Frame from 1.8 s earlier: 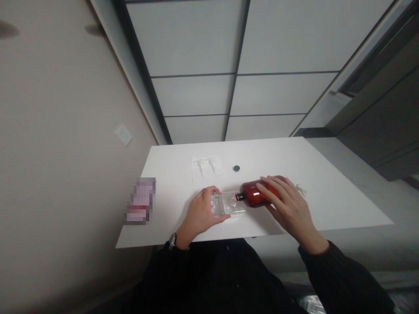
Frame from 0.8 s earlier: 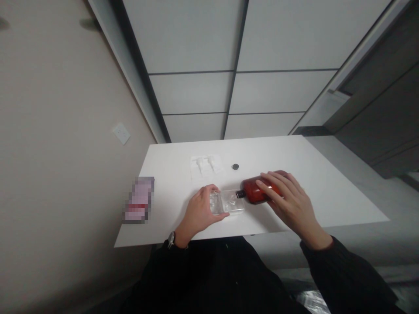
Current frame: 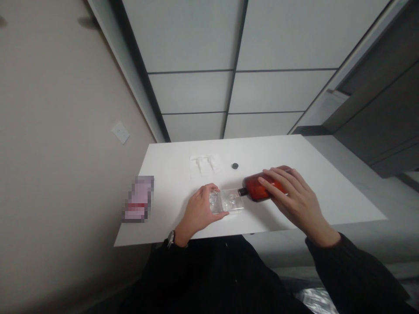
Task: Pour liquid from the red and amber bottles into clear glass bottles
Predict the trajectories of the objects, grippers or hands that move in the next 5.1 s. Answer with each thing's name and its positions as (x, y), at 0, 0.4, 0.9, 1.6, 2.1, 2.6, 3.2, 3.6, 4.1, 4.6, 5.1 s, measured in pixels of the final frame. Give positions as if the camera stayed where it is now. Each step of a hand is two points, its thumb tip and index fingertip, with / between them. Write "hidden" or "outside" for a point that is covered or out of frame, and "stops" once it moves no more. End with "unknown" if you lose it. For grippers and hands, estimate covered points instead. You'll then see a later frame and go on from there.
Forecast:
red-amber bottle: (266, 185) (269, 183) (271, 181) (272, 180) (272, 180) (271, 180) (266, 179) (263, 179) (259, 179) (255, 180) (253, 181)
right hand: (274, 188)/(258, 178) (276, 187)/(260, 177) (280, 184)/(261, 176) (280, 182)/(262, 175) (280, 182)/(262, 174) (280, 182)/(259, 176) (277, 182)/(253, 177) (274, 182)/(250, 177) (272, 182)/(245, 180) (267, 184)/(242, 183) (266, 184)/(241, 185)

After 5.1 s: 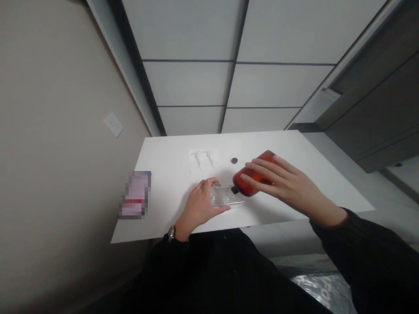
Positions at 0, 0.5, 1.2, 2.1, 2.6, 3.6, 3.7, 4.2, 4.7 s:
red-amber bottle: (255, 174) (260, 179) (264, 176) stops
crumpled white tissue: hidden (310, 182) (301, 178) (253, 184) (213, 190) (211, 195) (210, 193) (213, 190) (205, 193)
clear square glass bottle: (215, 195) (215, 195) (215, 195) (210, 198) (208, 204) stops
left hand: (229, 208)/(219, 184) (186, 196)/(183, 181) (213, 213)/(199, 183) (209, 211)/(204, 185) (210, 217)/(205, 193) stops
right hand: (268, 177)/(243, 178) (266, 183)/(255, 171) (292, 179)/(299, 170) (294, 187)/(291, 184) (219, 192)/(211, 188) (217, 197)/(214, 197) (217, 197)/(213, 197) (218, 191)/(211, 191) (212, 194)/(206, 197)

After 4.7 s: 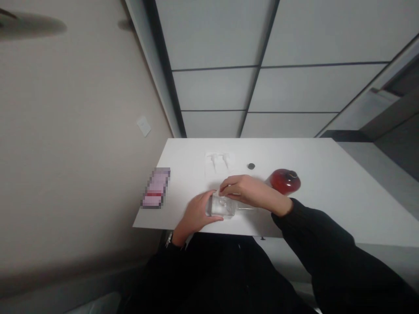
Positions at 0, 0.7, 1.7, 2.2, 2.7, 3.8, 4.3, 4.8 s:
red-amber bottle: (283, 182) (283, 182) (283, 182) (283, 182) (283, 182) (267, 183) stops
small black bottle cap: (251, 166) (251, 166) (251, 166) (251, 166) (251, 166) (251, 166) (254, 166) (271, 173)
crumpled white tissue: (218, 194) (271, 173) (344, 172) (303, 184) stops
clear square glass bottle: (222, 206) (228, 207) (228, 207) (224, 200) (221, 195) (221, 187) stops
clear square glass bottle: (245, 205) (245, 205) (245, 205) (245, 205) (242, 194) (238, 189) stops
left hand: (223, 218)/(218, 193) (319, 258)/(324, 247) (264, 241)/(277, 236) (227, 210)/(225, 187) (225, 204)/(221, 188) (231, 200)/(230, 164) (232, 199)/(236, 164) (233, 198)/(235, 167)
right hand: (225, 196)/(219, 198) (280, 177)/(277, 172) (353, 175)/(358, 170) (307, 207)/(298, 200) (241, 200)/(240, 187) (275, 191)/(274, 168) (250, 164)/(248, 163) (270, 174)/(270, 172)

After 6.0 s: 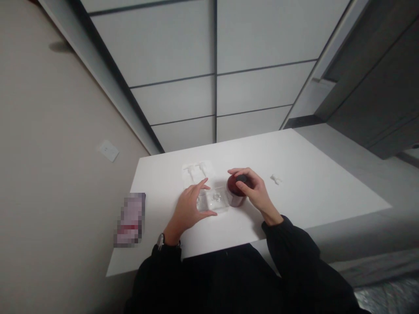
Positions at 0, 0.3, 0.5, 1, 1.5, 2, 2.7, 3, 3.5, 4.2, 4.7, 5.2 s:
white pump head: (190, 173) (190, 173) (189, 173) (184, 187) (194, 201) (195, 202) (195, 202) (196, 203) (196, 202) stops
left hand: (217, 216)/(207, 181) (186, 174)/(187, 165) (193, 171)/(194, 166) (182, 191)/(181, 178) (191, 202)/(193, 194) (204, 211)/(192, 194) (205, 211)/(197, 195) (204, 211)/(198, 195) (204, 211)/(197, 194) (204, 212)/(190, 192) (200, 210)/(190, 190) (196, 209)/(190, 191)
right hand: (234, 183)/(234, 178) (265, 183)/(252, 163) (267, 174)/(260, 164) (267, 174)/(262, 170) (266, 174)/(263, 173) (264, 174)/(261, 173) (202, 212)/(205, 189) (206, 208)/(204, 203) (201, 214)/(198, 209) (195, 219)/(197, 220) (192, 206)/(196, 191) (189, 201)/(191, 199)

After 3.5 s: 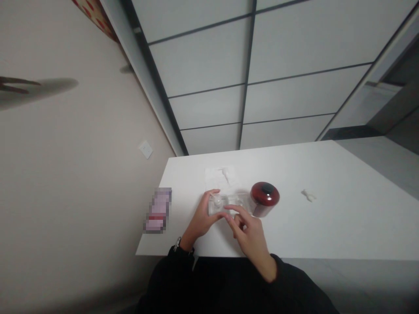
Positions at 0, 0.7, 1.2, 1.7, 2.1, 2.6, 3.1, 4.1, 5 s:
left hand: (226, 213)/(220, 195) (225, 213)/(213, 192) (222, 210)/(213, 190) (218, 209)/(213, 191) (219, 211)/(216, 196) (221, 208)/(216, 197) (221, 203)/(217, 197) (222, 203)/(219, 199) (226, 168)/(229, 164)
right hand: (225, 213)/(221, 209) (218, 217)/(219, 219) (216, 204)/(219, 192) (214, 199)/(214, 199) (210, 203)/(216, 199) (218, 225)/(215, 230) (230, 219)/(228, 206) (231, 218)/(228, 205) (257, 206)/(276, 186)

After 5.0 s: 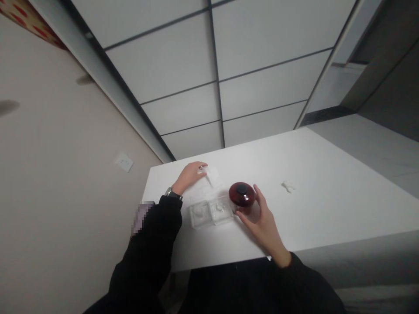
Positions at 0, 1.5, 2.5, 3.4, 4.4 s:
white pump head: (205, 173) (224, 204) (222, 207) (223, 208) (219, 204)
left hand: (207, 173)/(208, 168) (218, 211)/(227, 200) (226, 218)/(224, 179) (226, 218)/(233, 184) (222, 211)/(221, 202)
right hand: (238, 210)/(253, 186) (231, 229)/(220, 218) stops

